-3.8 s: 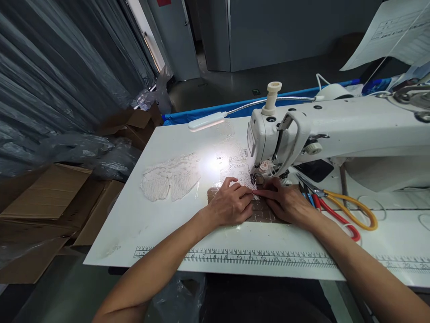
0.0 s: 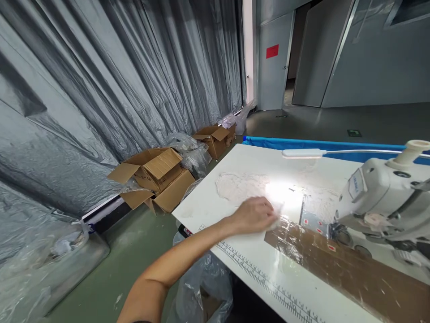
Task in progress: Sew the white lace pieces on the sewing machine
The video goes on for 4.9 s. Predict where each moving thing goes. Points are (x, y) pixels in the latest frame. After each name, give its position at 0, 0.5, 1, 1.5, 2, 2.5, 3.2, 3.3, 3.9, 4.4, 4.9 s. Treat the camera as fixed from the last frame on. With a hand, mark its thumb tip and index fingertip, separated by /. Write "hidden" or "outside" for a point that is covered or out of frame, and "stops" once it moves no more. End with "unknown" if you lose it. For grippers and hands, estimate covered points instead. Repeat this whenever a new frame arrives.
white lace piece: (273, 215) (309, 255) (343, 300) (346, 280) (347, 271) (310, 250) (306, 245) stops
left hand: (279, 222)/(274, 226) (303, 232)/(301, 223) (342, 301)/(336, 288) (307, 237)/(309, 227) (321, 263)/(326, 260) (312, 240)/(301, 218) (308, 236)/(295, 213) (306, 235)/(296, 212) (307, 238)/(298, 216) stops

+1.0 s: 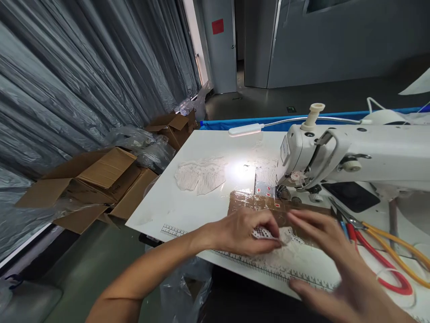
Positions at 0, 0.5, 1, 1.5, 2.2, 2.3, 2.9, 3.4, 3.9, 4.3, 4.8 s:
white lace piece: (282, 249) (286, 229) (287, 221) (262, 215) stops
left hand: (282, 250)/(278, 241) (258, 206)/(259, 196) (270, 223)/(273, 218) (262, 207)/(254, 190) (259, 204)/(250, 187) (258, 203)/(250, 186) (259, 206)/(252, 189) (258, 206)/(252, 190) (258, 205)/(252, 191) (258, 201)/(252, 188) (269, 211)/(272, 205)
right hand: (296, 271)/(289, 231) (297, 213)/(301, 220) (303, 217)/(322, 222) (285, 208)/(278, 202) (284, 214)/(273, 200) (284, 216)/(271, 204) (285, 214)/(273, 201) (285, 215)/(271, 205) (287, 226)/(271, 217) stops

